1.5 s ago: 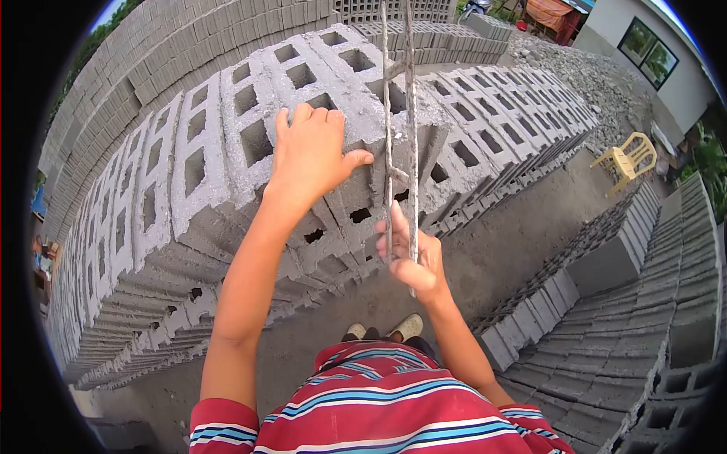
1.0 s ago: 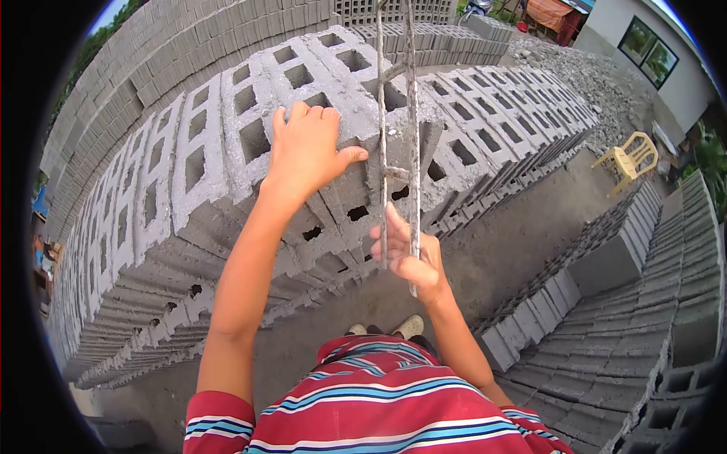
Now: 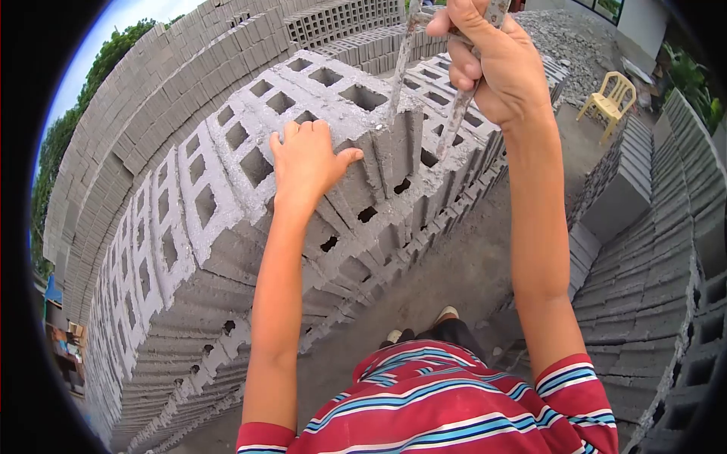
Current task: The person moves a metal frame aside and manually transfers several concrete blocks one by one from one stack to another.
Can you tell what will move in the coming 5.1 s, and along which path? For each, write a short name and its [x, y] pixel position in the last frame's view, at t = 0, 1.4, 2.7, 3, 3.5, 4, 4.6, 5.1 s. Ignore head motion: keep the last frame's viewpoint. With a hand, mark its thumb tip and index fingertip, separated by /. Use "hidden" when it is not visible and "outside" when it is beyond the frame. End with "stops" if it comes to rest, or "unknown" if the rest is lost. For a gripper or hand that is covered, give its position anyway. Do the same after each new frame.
rusty ladder-shaped metal frame: [449, 28] outside [483, 20] [491, 16] [473, 31] [489, 27] [460, 36] [452, 87]
right hand: outside outside/[436, 36] [536, 39]/[448, 49] [548, 41]/[456, 47] [519, 43]/[452, 68] [541, 27]/[456, 45] [527, 53]/[439, 64] [453, 97]/[467, 112]

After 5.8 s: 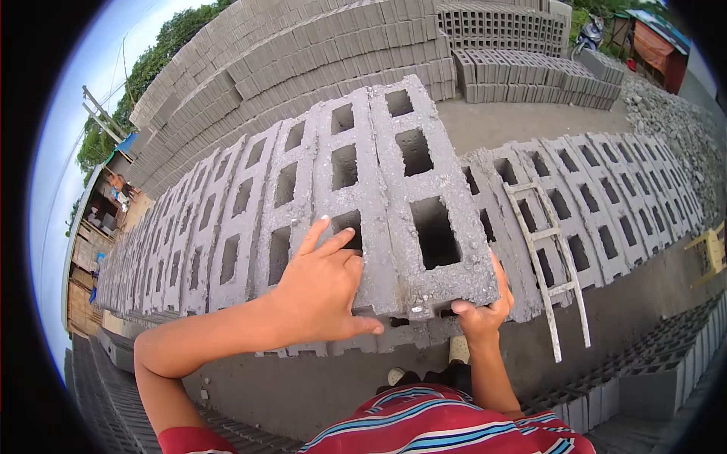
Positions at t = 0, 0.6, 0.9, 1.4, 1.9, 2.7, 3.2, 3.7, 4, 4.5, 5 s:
gray hollow concrete block: [426, 193] [411, 136] [423, 164] [435, 220] [495, 186] [481, 186] [517, 206] [495, 189] [497, 173] [482, 123] [513, 47]
left hand: [376, 330]/[347, 275] [360, 315]/[338, 282] [359, 314]/[342, 280] [376, 322]/[352, 267] [491, 118]/[447, 89] [498, 93]/[478, 79] [555, 268]/[526, 228] [540, 228]/[522, 198] [528, 150]/[521, 148] [466, 30]/[461, 31] outside
right hand: [446, 309]/[488, 251] [459, 226]/[496, 200] [466, 243]/[504, 213] [470, 283]/[500, 258] [532, 234]/[553, 204] [541, 279]/[571, 250] [538, 288]/[541, 270] [521, 266]/[484, 266] [528, 237]/[493, 239] [570, 178]/[536, 175] [663, 94]/[645, 67]

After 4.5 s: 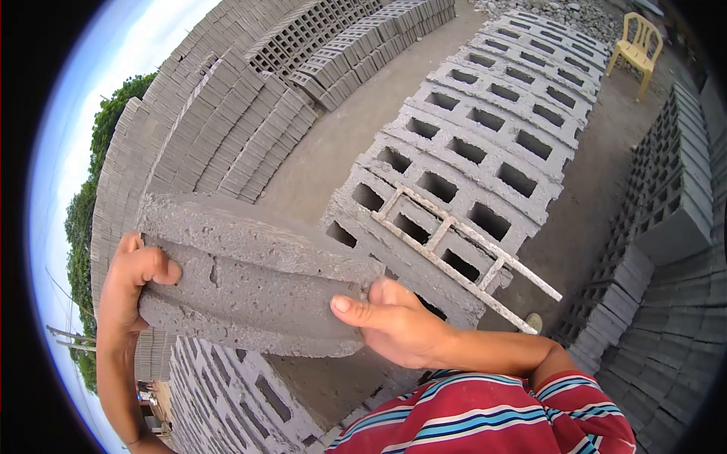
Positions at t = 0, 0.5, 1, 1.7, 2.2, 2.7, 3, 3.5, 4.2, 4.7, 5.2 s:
gray hollow concrete block: [256, 272] [204, 186] [506, 425] hidden [675, 395] [670, 387] [674, 372] [665, 365] [664, 353] [667, 312] [690, 253]
left hand: [159, 254]/[164, 238] [103, 185]/[136, 175] unknown
right hand: [336, 299]/[321, 293] [237, 168]/[192, 150] unknown

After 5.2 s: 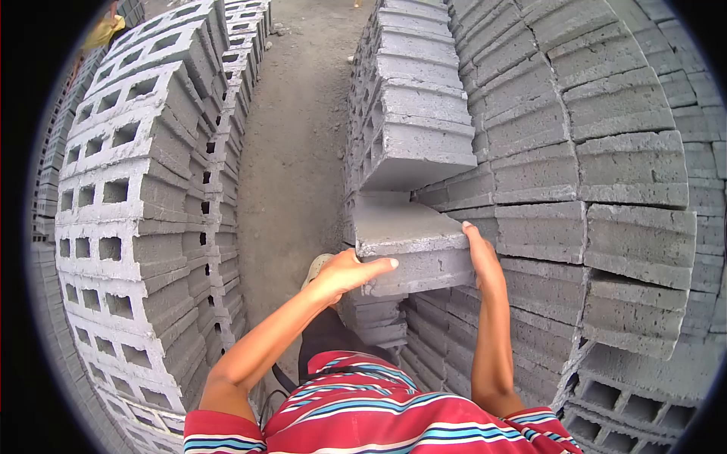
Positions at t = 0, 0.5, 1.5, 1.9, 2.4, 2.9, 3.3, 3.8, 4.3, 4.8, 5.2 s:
rusty ladder-shaped metal frame: [153, 422] [153, 422] [153, 422] [153, 422] [153, 422] [153, 422] [153, 422] [153, 422] [190, 425] [417, 259] [424, 245]
gray hollow concrete block: [411, 247] [415, 224] [421, 210] [419, 204] [420, 207] [425, 192] [426, 192] stops
left hand: [396, 265]/[379, 262] [385, 224]/[367, 217] [397, 195]/[375, 193] [398, 193]/[379, 193] [399, 196]/[384, 194] [404, 192]/[382, 186] [371, 203]/[377, 221] [281, 412]/[295, 405] outside [409, 363]/[403, 351] [355, 234]/[363, 237]
right hand: [468, 223]/[463, 237] [464, 189]/[466, 208] [464, 161]/[473, 187] [463, 165]/[487, 178] [463, 198]/[455, 208] [462, 199]/[456, 209] [449, 277]/[442, 273] [377, 374]/[372, 374] [395, 432]/[385, 420] [394, 356]/[396, 301] [410, 342]/[417, 294]

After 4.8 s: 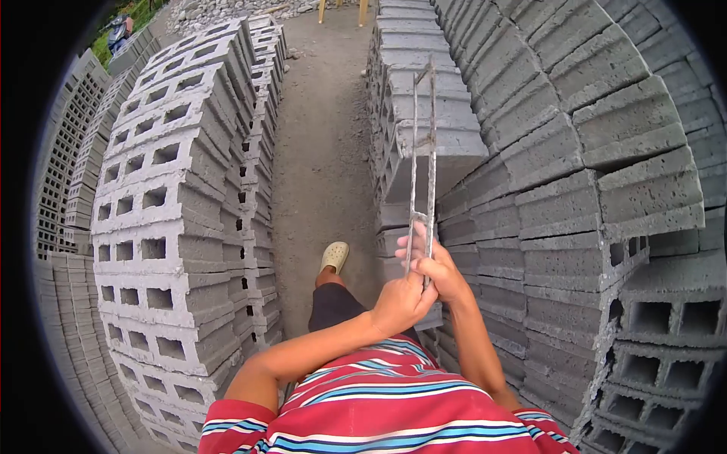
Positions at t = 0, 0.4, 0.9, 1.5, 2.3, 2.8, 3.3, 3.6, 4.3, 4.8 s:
rusty ladder-shaped metal frame: [423, 165] [437, 175] [429, 149] [402, 172] [437, 144] [404, 134] [404, 118] [410, 113] [402, 109] [450, 1]
bunch of metal frames: hidden hidden hidden hidden [339, 142] [388, 127] [383, 122] [382, 123] [373, 123] [371, 119]
left hand: [432, 284]/[425, 273] [375, 174]/[383, 183] [381, 132]/[401, 145] [378, 135]/[400, 147] [365, 111]/[372, 120] [391, 104]/[399, 110] [383, 99]/[396, 111] [383, 99]/[397, 110] [365, 91]/[386, 114] [374, 89]/[394, 114]
right hand: [414, 267]/[415, 225] [434, 270]/[438, 228] [420, 242]/[419, 202] [410, 244]/[408, 213] [425, 238]/[424, 202] [400, 214]/[408, 184] [395, 197]/[404, 170] [389, 195]/[398, 171] [389, 193]/[396, 164] [402, 71]/[414, 33]

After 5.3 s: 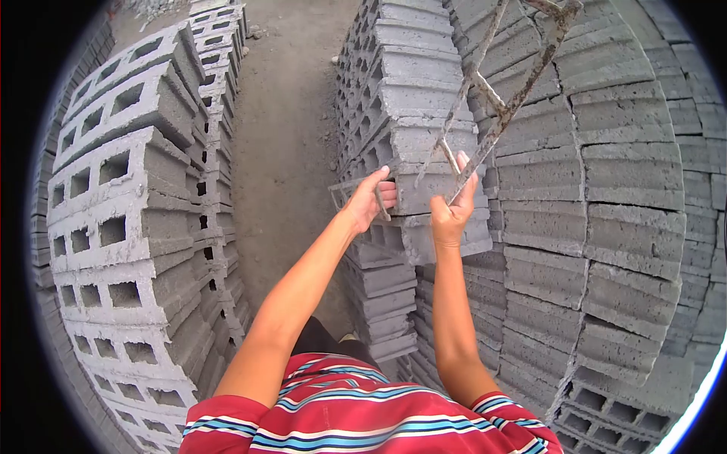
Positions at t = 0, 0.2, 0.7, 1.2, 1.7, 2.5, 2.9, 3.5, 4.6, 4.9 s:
rusty ladder-shaped metal frame: [494, 91] [467, 65] [558, 125] [513, 91] [558, 111] [523, 124] [594, 190] [622, 329] [512, 259] [456, 350]
bunch of metal frames: [358, 197] [357, 195] [362, 200] [362, 199] [362, 200] [370, 200] [356, 207] [443, 46] [433, 142] [433, 142]
left hand: [385, 167]/[396, 186] [386, 166]/[396, 186] [385, 166]/[393, 186] [385, 168]/[393, 187] [385, 166]/[394, 187] [384, 166]/[396, 185] [365, 197]/[360, 212] [540, 173]/[491, 153] [381, 277]/[372, 266] [388, 360]/[374, 355]
right hand: [439, 194]/[460, 153] [456, 183]/[461, 160] [508, 135]/[480, 134] [524, 162]/[472, 168] [538, 175]/[484, 172] [511, 185]/[465, 185] [572, 257]/[520, 236] [592, 381]/[559, 354] [511, 310]/[486, 315] [471, 383]/[452, 387]

